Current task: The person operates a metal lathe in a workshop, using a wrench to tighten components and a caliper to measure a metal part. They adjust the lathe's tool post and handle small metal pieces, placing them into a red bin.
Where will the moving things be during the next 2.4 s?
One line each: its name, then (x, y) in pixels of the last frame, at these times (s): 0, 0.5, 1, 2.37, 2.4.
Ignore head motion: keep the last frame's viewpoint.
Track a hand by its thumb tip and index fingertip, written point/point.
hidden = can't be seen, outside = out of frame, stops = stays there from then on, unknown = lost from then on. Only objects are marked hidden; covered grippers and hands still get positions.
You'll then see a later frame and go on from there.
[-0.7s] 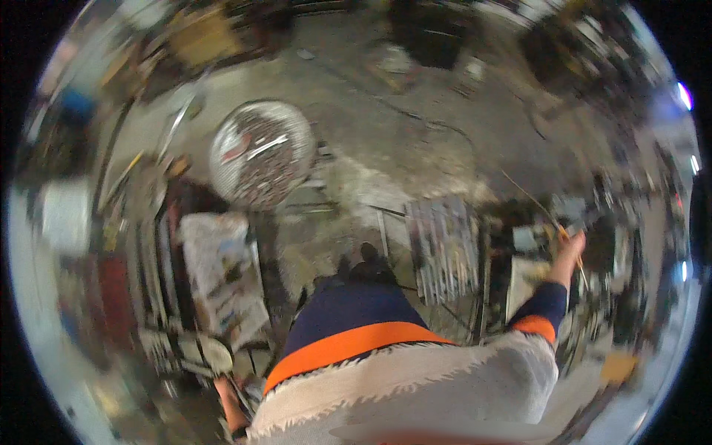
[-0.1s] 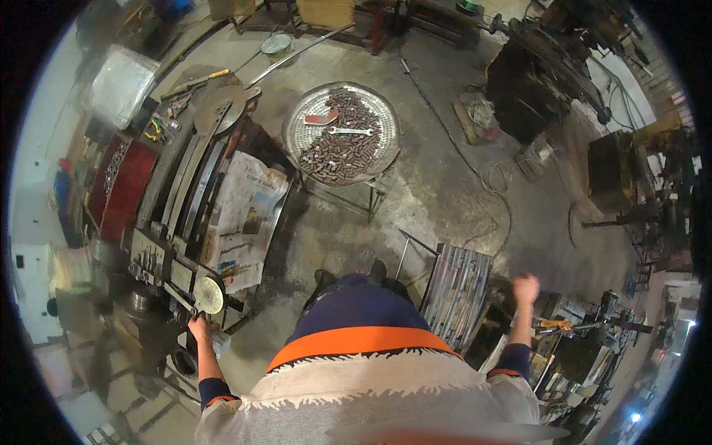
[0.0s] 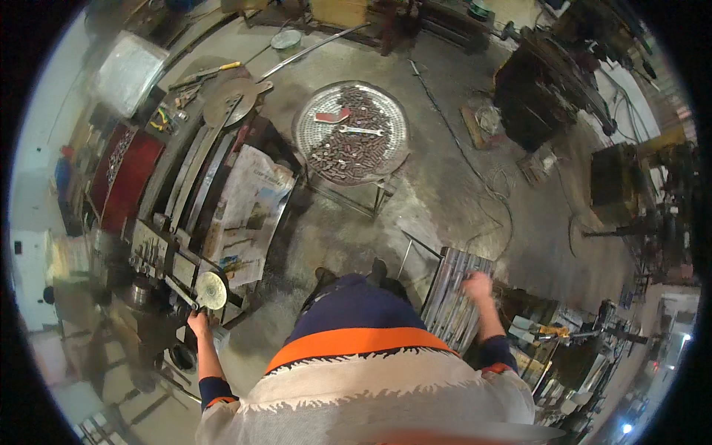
left hand: (201, 307)/(201, 304) (201, 336)/(206, 332) (202, 335)/(206, 332) (221, 345)/(222, 342) (219, 341)/(220, 338)
right hand: (463, 284)/(469, 275) (427, 314)/(429, 308) (406, 321)/(407, 319) (340, 240)/(343, 238) (340, 238)/(342, 236)

